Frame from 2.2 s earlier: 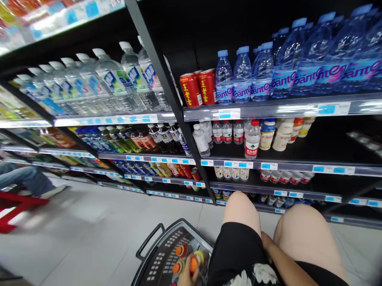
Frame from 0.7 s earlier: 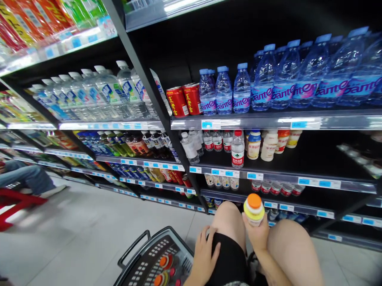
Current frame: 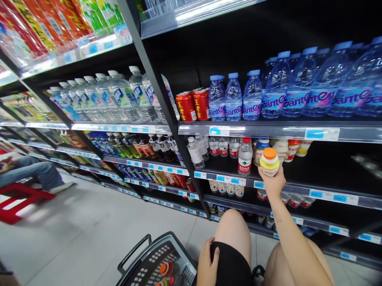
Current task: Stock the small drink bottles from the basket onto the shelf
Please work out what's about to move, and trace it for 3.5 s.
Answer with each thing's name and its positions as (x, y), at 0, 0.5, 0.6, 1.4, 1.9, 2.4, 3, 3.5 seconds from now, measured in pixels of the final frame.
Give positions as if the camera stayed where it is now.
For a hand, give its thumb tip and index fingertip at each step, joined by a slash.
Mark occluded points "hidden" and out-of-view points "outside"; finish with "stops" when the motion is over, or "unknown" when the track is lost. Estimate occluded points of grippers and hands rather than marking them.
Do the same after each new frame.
yellow drink bottle with orange cap: (269, 163) (264, 154) (263, 155) (263, 159) stops
right hand: (260, 168)/(271, 166) (253, 163)/(266, 164) (253, 164)/(267, 164) (259, 169)/(267, 168) (257, 171)/(268, 167) (257, 171)/(265, 166) stops

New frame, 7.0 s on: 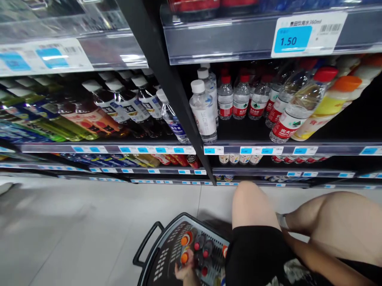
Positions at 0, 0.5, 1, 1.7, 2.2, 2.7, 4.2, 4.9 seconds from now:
yellow drink bottle with orange cap: hidden hidden (186, 267) (340, 259) (332, 227) outside outside outside

